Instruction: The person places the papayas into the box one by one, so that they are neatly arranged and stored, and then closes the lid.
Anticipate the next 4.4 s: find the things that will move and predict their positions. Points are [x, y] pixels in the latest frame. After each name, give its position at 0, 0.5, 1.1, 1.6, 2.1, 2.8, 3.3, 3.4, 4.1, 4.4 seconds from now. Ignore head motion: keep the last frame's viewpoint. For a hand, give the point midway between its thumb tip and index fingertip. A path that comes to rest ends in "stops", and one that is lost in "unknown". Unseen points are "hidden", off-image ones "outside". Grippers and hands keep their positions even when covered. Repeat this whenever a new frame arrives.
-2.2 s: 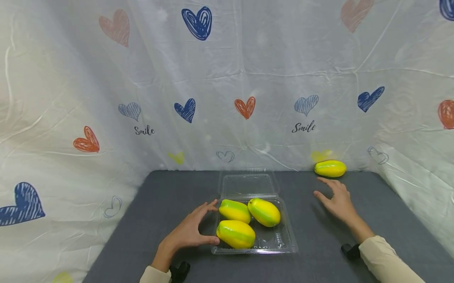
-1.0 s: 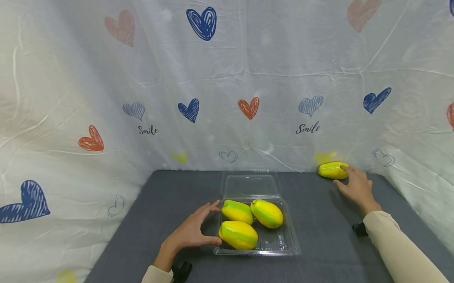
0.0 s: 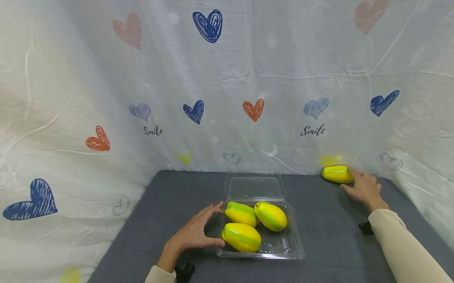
yellow-green papaya: [338, 174] [336, 176] [335, 178] [337, 179] [335, 179] [328, 184] [319, 185] [317, 187] [306, 195] [294, 205]
right hand: [344, 176] [345, 177] [340, 178] [338, 179] [335, 180] [329, 184] [320, 186] [319, 187] [309, 196] [298, 205]

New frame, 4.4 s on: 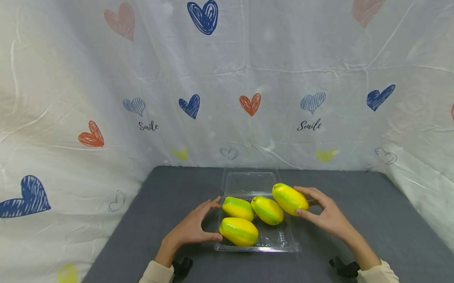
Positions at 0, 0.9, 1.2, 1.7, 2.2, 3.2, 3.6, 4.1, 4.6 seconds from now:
yellow-green papaya: [290, 200] [273, 227] [272, 230] stops
right hand: [294, 200] [275, 226] [273, 230] [275, 228] [287, 206] [277, 182] [277, 179] [280, 176] [282, 176]

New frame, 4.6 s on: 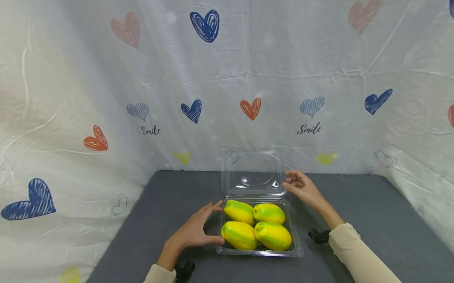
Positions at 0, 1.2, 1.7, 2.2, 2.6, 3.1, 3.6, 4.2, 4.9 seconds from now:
yellow-green papaya: [273, 236] [273, 236] [273, 236] [273, 236] [273, 236] [272, 231] [270, 225] [270, 223] [268, 217]
clear plastic clamshell box: [257, 210] [259, 220] [259, 221] [259, 222] [259, 221] [258, 220] [255, 215] [254, 213] [254, 208]
left hand: [223, 225] [223, 224] [222, 220] [220, 217] [216, 212] [221, 222] [221, 217] [220, 215] [219, 212]
right hand: [283, 179] [293, 200] [292, 210] [292, 213] [292, 213] [293, 218] [291, 219] [290, 217] [289, 216]

